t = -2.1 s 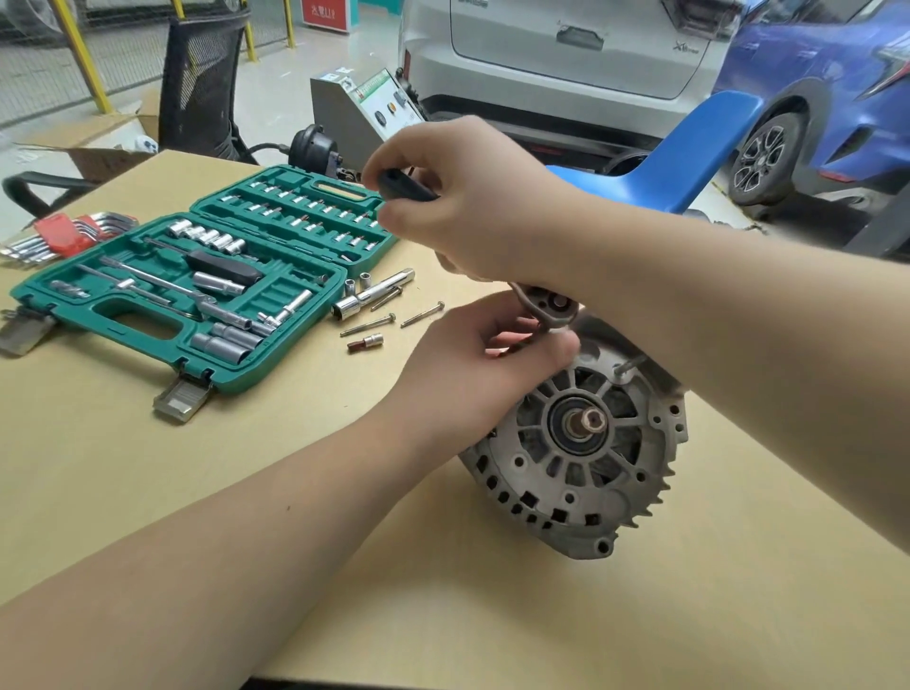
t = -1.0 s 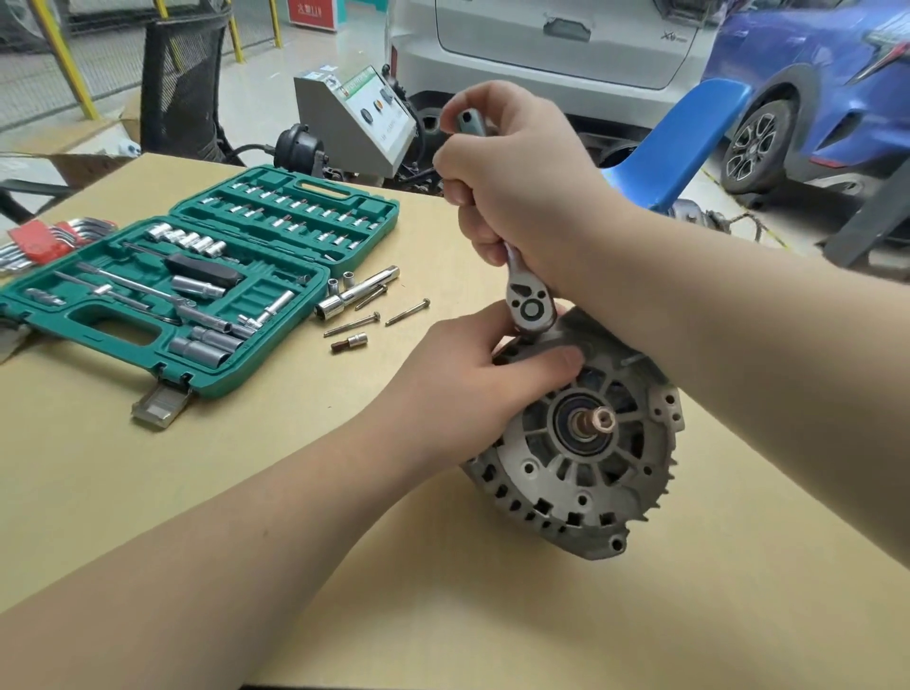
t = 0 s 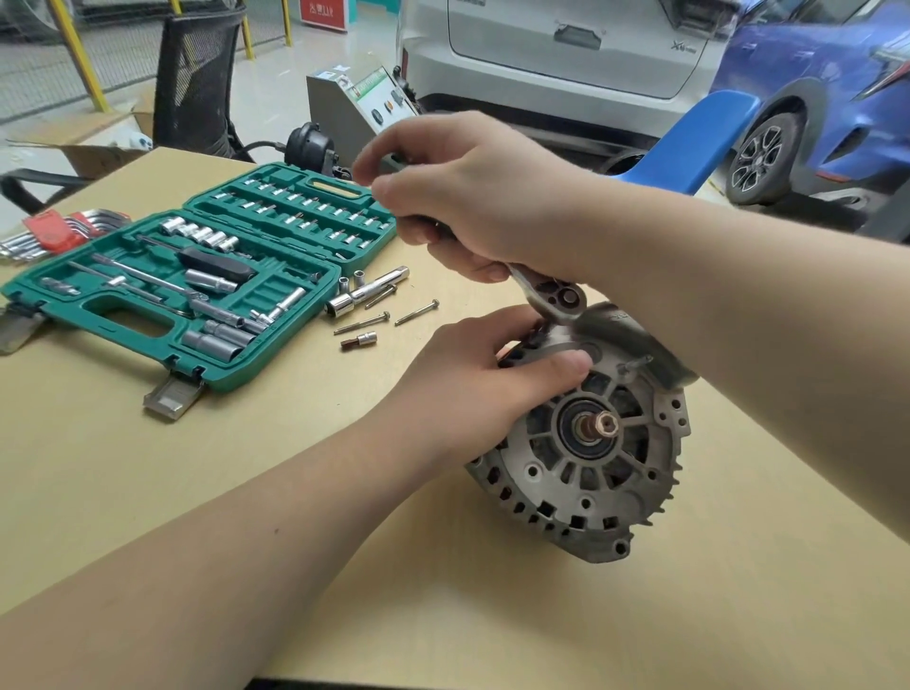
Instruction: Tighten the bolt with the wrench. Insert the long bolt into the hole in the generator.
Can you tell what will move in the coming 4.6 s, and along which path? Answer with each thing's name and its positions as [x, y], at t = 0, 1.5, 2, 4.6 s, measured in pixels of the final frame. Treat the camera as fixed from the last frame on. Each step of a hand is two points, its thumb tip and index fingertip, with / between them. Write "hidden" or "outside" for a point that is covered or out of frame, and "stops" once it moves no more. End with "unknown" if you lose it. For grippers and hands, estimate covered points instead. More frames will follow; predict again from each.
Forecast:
small ratchet wrench with green handle: [486, 249] [513, 252] [642, 164] hidden
gray metal generator (alternator): [583, 430] [591, 436] [556, 413] [532, 410]
left hand: [584, 352]/[580, 334] [592, 352]/[595, 319] [557, 359]/[561, 323] [333, 283]/[334, 279]
right hand: [394, 195]/[370, 194] [423, 193]/[412, 191] [608, 123]/[588, 88] [407, 283]/[395, 283]

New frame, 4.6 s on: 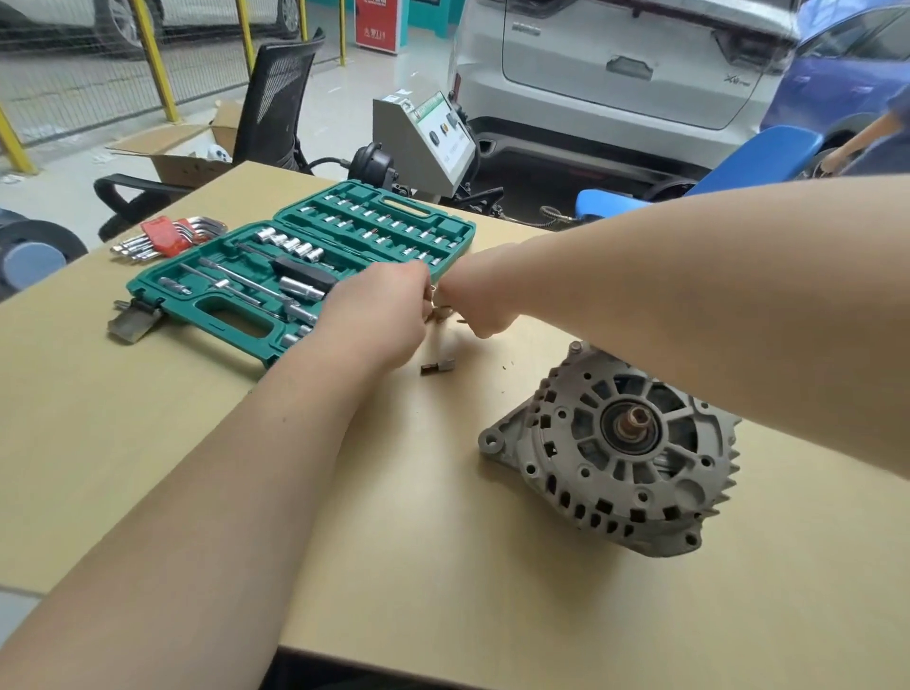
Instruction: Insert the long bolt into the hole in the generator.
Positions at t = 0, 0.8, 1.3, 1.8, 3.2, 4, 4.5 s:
gray metal generator (alternator): [623, 441] [623, 441] [623, 441] [623, 441] [593, 344] stops
long bolt: [501, 335] [501, 335] [591, 218] [761, 271] [686, 265] [684, 283] [656, 291]
long bolt: hidden hidden [599, 192] [696, 197] hidden hidden hidden
left hand: [416, 298]/[417, 295] [384, 247]/[396, 229] [510, 252]/[548, 232] [588, 204]/[609, 211] [514, 259]/[521, 268] stops
right hand: [482, 302]/[467, 301] [470, 327]/[464, 321] [599, 178]/[588, 186] [782, 230]/[805, 191] [689, 265]/[664, 266] [685, 272]/[702, 248] [651, 290]/[644, 290]

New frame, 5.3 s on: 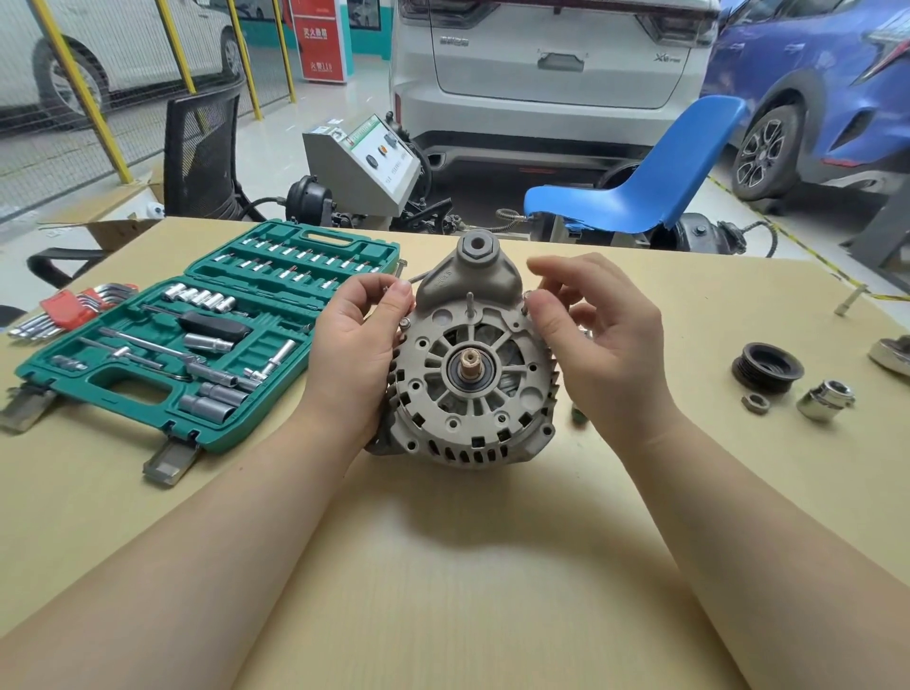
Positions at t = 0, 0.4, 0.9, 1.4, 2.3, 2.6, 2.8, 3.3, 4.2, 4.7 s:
gray metal generator (alternator): [471, 360] [470, 360] [469, 360] [469, 360] [470, 361] [472, 362] [468, 362] [466, 363] [450, 362] [465, 370]
long bolt: [525, 302] [521, 300] [518, 300] [517, 300] hidden hidden hidden [558, 359] stops
long bolt: hidden hidden hidden hidden [403, 271] [405, 272] [403, 273] [468, 273] [587, 274] [633, 298]
long bolt: hidden hidden hidden hidden hidden hidden hidden hidden [583, 232] [630, 282]
left hand: [406, 286]/[407, 294] [405, 286]/[406, 293] [407, 285]/[409, 292] [407, 283]/[410, 291] [412, 284]/[413, 291] [409, 287]/[411, 292] [407, 286]/[409, 294] [383, 213]/[389, 222] [574, 255]/[562, 262] [603, 290]/[607, 284]
right hand: [533, 297]/[528, 280] [529, 298]/[527, 295] [516, 300]/[523, 297] [520, 299]/[515, 290] [519, 294]/[551, 301] [516, 292]/[548, 304] [517, 287]/[547, 303] [523, 355]/[541, 310] [548, 307]/[516, 312] [527, 331]/[517, 334]

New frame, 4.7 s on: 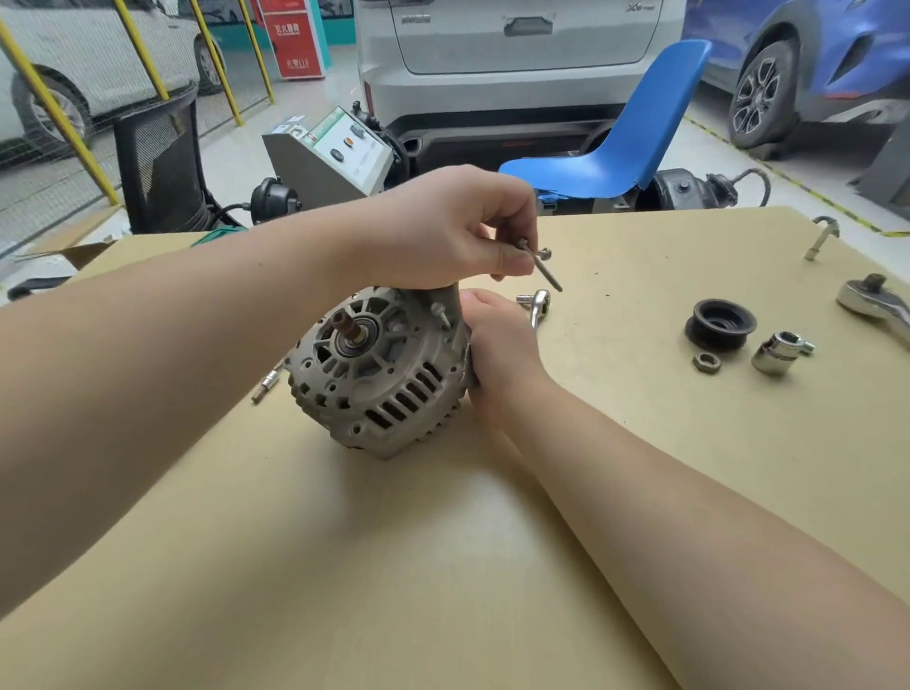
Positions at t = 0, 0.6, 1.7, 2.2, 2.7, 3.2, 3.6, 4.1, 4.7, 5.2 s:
long bolt: [543, 269] [531, 277] [390, 453] [371, 466] [375, 462] [372, 464] stops
long bolt: [537, 253] [497, 261] [297, 264] [221, 315] [199, 333] [216, 345] [202, 365] [205, 381] [256, 385] [261, 391]
left hand: [514, 265]/[513, 257] [521, 287]/[516, 275] [310, 297]/[327, 275] [235, 316]/[236, 306] [244, 324]/[229, 314] [247, 319]/[256, 298] [237, 335]/[244, 312] [249, 366]/[238, 333] [284, 385]/[286, 355] [285, 388]/[281, 365]
right hand: [458, 314]/[439, 319] [543, 273]/[522, 265] [406, 436]/[396, 432] [387, 455]/[370, 460] [389, 447]/[376, 446] [385, 441]/[379, 439] [373, 449]/[383, 439] [377, 443]/[383, 439] [374, 444]/[391, 443] [373, 439]/[378, 444]

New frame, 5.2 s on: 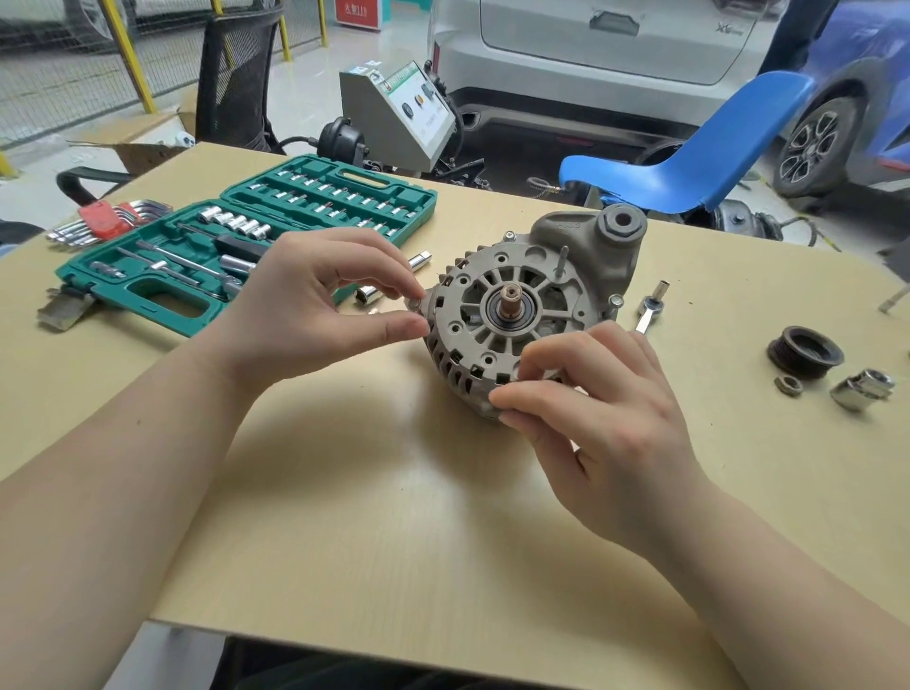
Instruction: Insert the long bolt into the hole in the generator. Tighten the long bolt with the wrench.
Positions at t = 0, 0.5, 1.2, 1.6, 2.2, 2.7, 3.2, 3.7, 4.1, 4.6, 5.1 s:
small ratchet wrench with green handle: [643, 323] [643, 323] [643, 323] [643, 323] [645, 345] [665, 368] [648, 332] [693, 341] [743, 322] [697, 377] [697, 389]
gray metal generator (alternator): [518, 307] [518, 307] [518, 307] [518, 307] [531, 311] [524, 309] [572, 306] [562, 308] [565, 308] [568, 322] [569, 325]
long bolt: [498, 408] [496, 409] [486, 408] [648, 316] stops
long bolt: [425, 312] [428, 304] [432, 308] [435, 304] [504, 344] [565, 379] [565, 379] [565, 379] [565, 379] [565, 379] [632, 394]
left hand: [424, 318]/[416, 295] [427, 315]/[415, 291] [423, 309]/[439, 292] [422, 309]/[432, 298] [448, 285]/[469, 249] [451, 360]/[451, 261] [583, 408]/[490, 258] [566, 246]/[558, 227] [556, 248]/[552, 262] [542, 250]/[532, 264] [557, 260]/[480, 185]
right hand: [519, 382]/[513, 390] [517, 385]/[510, 384] [513, 380]/[511, 388] [592, 345]/[584, 316] [646, 350]/[653, 329] [636, 359]/[642, 335] [638, 301]/[618, 285] [688, 296]/[667, 320] [720, 268]/[718, 276] [652, 380]/[658, 370] [646, 396]/[652, 380]

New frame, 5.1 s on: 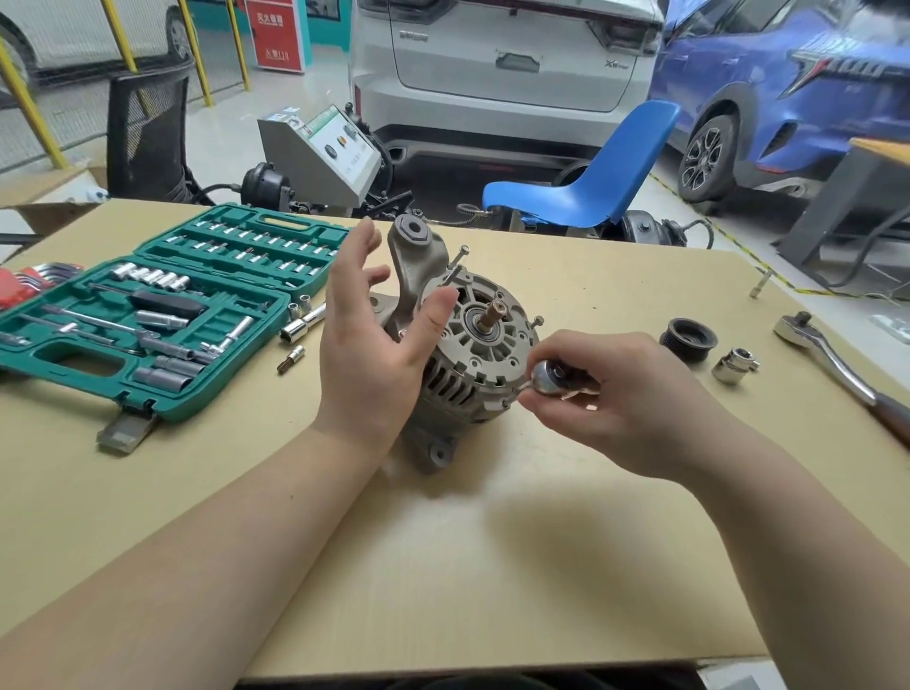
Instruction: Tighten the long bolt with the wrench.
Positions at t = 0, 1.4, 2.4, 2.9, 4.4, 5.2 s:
small ratchet wrench with green handle: [572, 383] [591, 425] [580, 414] [580, 405] [573, 396] [591, 458]
left hand: [442, 287]/[371, 228] [529, 375]/[506, 378] [523, 379]/[513, 379] [523, 380]/[509, 376] [523, 381]/[504, 379] [524, 387]/[504, 376]
right hand: [529, 395]/[535, 380] [542, 408]/[547, 375] [538, 415]/[534, 389] [529, 406]/[538, 383] [528, 398]/[526, 366] [521, 405]/[522, 367]

